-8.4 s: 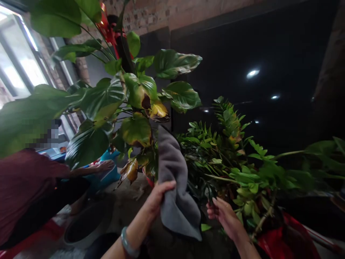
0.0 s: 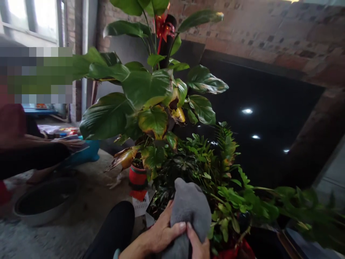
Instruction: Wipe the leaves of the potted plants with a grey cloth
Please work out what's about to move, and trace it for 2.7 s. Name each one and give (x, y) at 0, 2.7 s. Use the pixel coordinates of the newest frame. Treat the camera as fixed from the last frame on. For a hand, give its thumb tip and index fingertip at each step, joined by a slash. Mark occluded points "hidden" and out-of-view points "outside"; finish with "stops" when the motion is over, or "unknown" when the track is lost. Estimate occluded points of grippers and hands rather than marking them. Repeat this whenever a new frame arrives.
grey cloth: (189, 216) (169, 209)
left hand: (186, 227)/(187, 204) (156, 196)/(157, 199)
right hand: (186, 223)/(188, 223) (172, 203)/(173, 200)

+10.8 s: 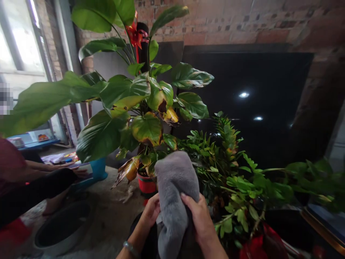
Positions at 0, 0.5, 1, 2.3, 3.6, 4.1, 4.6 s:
grey cloth: (176, 198) (176, 206) (175, 214) (175, 233) outside hidden hidden
right hand: (181, 196)/(182, 192) (181, 202)/(182, 197) (179, 206)/(180, 201) (177, 237)/(178, 232) outside unknown

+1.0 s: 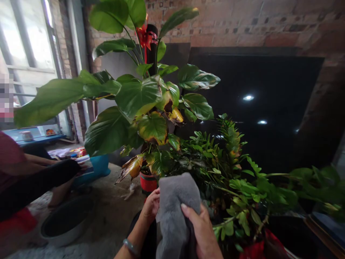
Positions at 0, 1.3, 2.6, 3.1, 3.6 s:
grey cloth: (177, 212) (176, 231) outside hidden hidden
right hand: (183, 204)/(183, 199) (178, 235)/(179, 230) (200, 258)/outside unknown

